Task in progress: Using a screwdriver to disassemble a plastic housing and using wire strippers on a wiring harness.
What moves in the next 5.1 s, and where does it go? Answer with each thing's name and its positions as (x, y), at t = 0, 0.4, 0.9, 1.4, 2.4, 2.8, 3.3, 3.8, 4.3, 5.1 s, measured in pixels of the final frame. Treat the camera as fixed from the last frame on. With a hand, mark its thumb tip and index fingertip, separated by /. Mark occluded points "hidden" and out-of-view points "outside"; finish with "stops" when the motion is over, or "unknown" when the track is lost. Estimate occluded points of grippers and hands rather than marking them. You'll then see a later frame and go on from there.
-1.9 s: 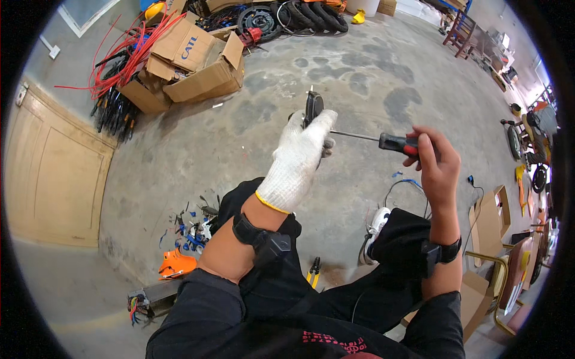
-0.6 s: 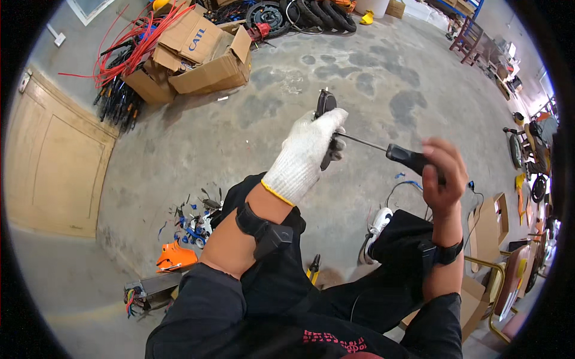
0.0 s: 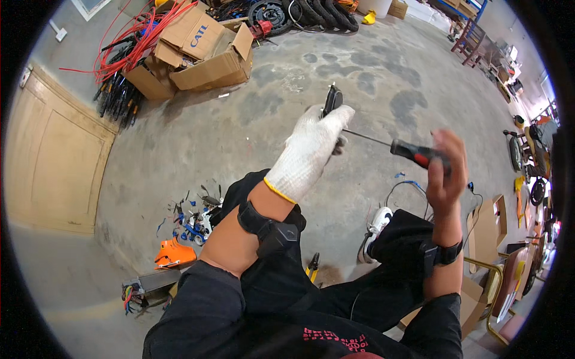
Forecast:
black and red screwdriver: (401, 148) (394, 147) (390, 157) (388, 153) (388, 152) (395, 153) (385, 151) (384, 156) (387, 152) (392, 159)
black oval plastic housing with cable: (333, 108) (333, 112) (326, 108) (329, 113) (322, 112) (331, 112) (318, 110) (317, 114) (322, 112) (324, 114)
left hand: (346, 111)/(337, 121) (350, 118)/(334, 125) (341, 111)/(337, 126) (344, 116)/(332, 126) (337, 116)/(330, 128) (344, 121)/(336, 133) (332, 116)/(326, 128) (329, 113)/(330, 127) (337, 121)/(329, 132) (338, 117)/(336, 131)
right hand: (435, 153)/(438, 134) (427, 134)/(411, 142) (414, 167)/(411, 162) (413, 143)/(401, 151) (422, 147)/(415, 139) (419, 150)/(414, 152) (420, 140)/(403, 144) (398, 176)/(404, 165) (421, 148)/(410, 151) (409, 170)/(408, 169)

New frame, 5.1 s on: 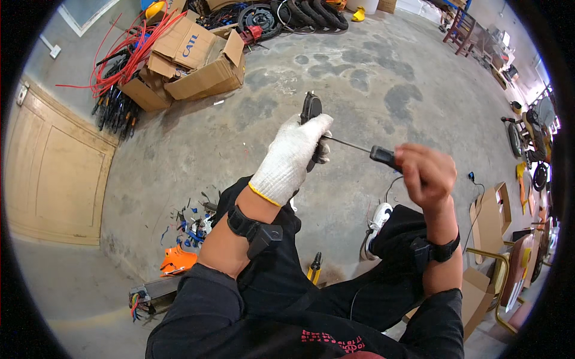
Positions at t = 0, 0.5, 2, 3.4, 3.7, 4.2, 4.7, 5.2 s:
left hand: (326, 117)/(325, 131) (323, 123)/(316, 132) (323, 117)/(323, 129) (328, 123)/(320, 130) (325, 123)/(315, 128) (322, 124)/(322, 138) (323, 123)/(312, 129) (318, 121)/(322, 137)
right hand: (398, 165)/(397, 164) (408, 135)/(396, 149) (398, 162)/(400, 155) (416, 144)/(405, 152) (413, 138)/(400, 145) (396, 173)/(397, 168) (408, 137)/(397, 146) (395, 172)/(398, 167)

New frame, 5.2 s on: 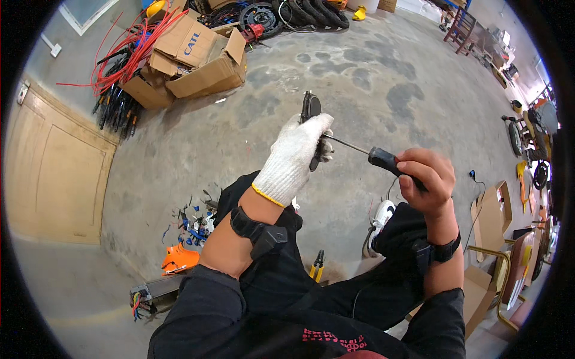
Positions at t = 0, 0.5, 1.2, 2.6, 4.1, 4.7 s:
black and red screwdriver: (378, 157) (381, 148) (384, 159) (381, 147) (363, 201) (366, 185)
black oval plastic housing with cable: (312, 115) (316, 113) (319, 119) (316, 114) (285, 129) (309, 119)
left hand: (324, 117)/(328, 133) (329, 122)/(322, 131) (331, 122)/(333, 137) (332, 124)/(322, 131) (298, 121)/(305, 130) (314, 99)/(324, 114)
right hand: (401, 168)/(404, 163) (414, 137)/(402, 144) (408, 168)/(410, 160) (410, 136)/(400, 145) (375, 182)/(374, 184) (360, 183)/(364, 186)

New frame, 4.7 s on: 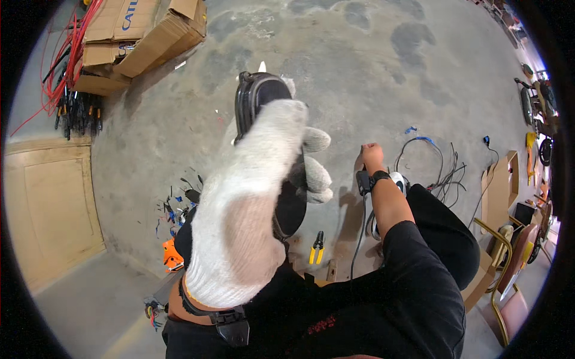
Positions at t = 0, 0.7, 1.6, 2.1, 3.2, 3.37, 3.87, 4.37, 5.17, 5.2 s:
black and red screwdriver: (371, 154) (375, 132) (421, 267) (423, 271) (428, 273) (426, 276) (427, 282) (425, 279) (423, 262) (422, 262)
black oval plastic housing with cable: (274, 148) (312, 187) (402, 257) (406, 264) (405, 270) (402, 265) (397, 289) (385, 317) (369, 270) (368, 268)
left hand: (279, 106)/(309, 120) (232, 96)/(364, 125) (419, 230)/(464, 194) (434, 275)/(453, 190) (426, 302)/(444, 197) (424, 294)/(440, 197) (413, 330)/(446, 221) outside/(445, 244) (399, 224)/(435, 215) (398, 218)/(435, 214)
right hand: (363, 144)/(368, 147) (372, 101)/(371, 104) (460, 216)/(454, 189) (450, 223)/(445, 202) (449, 234)/(451, 216) (448, 233)/(449, 218) (455, 248)/(460, 186) (430, 256)/(436, 203) (421, 229)/(426, 182) (422, 228)/(426, 182)

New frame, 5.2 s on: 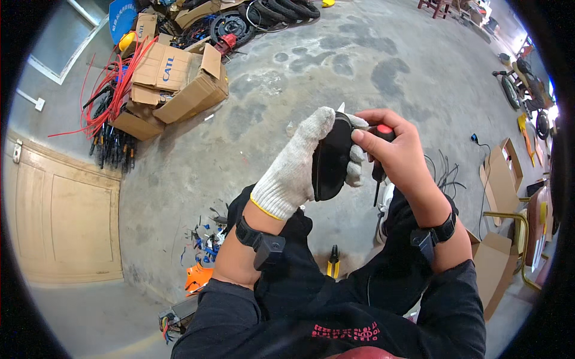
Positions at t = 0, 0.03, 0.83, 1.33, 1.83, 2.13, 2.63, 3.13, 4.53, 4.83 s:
black and red screwdriver: (379, 169) (379, 169) (404, 112) (403, 109) (400, 110) (392, 110) (395, 119) (386, 122) (376, 125) (371, 123)
black oval plastic housing with cable: (332, 156) (331, 156) (315, 154) (321, 157) (318, 153) (302, 130) (299, 140) (289, 135) (291, 132) (283, 125)
left hand: (316, 105)/(360, 126) (316, 105)/(359, 126) (296, 99)/(326, 118) (307, 102)/(335, 122) (309, 105)/(332, 119) (327, 136)/(314, 107) (316, 145)/(304, 98) (304, 137)/(290, 92) (306, 139)/(301, 108) (303, 136)/(297, 105)
right hand: (355, 135)/(355, 120) (355, 134)/(355, 120) (435, 83)/(436, 81) (441, 83)/(440, 85) (446, 89)/(445, 91) (443, 110)/(440, 87) (447, 107)/(430, 90) (436, 126)/(433, 87) (415, 109)/(397, 110) (402, 132)/(401, 111)

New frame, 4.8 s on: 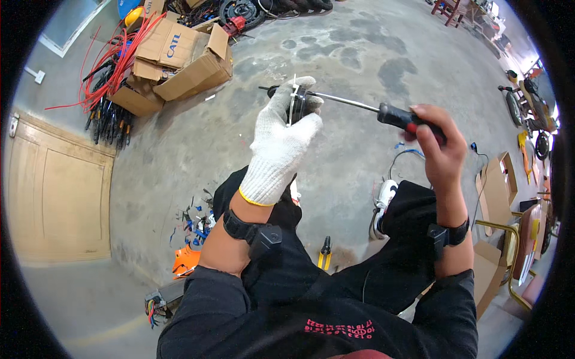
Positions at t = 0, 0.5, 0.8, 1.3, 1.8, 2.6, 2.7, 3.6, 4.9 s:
black oval plastic housing with cable: (296, 106) (302, 108) (302, 111) (297, 114) (299, 114) (301, 117) (302, 116) (299, 114) (307, 113)
left hand: (317, 119)/(313, 87) (321, 124)/(318, 94) (317, 123)/(316, 96) (315, 121)/(313, 94) (318, 119)/(314, 93) (319, 125)/(315, 96) (319, 126)/(317, 97) (317, 124)/(314, 96) (324, 127)/(322, 103)
right hand: (416, 127)/(416, 106) (426, 122)/(421, 115) (420, 119)/(413, 108) (428, 113)/(422, 99) (434, 114)/(426, 97) (421, 111)/(404, 115) (427, 119)/(423, 99) (416, 117)/(415, 102) (427, 129)/(425, 108)

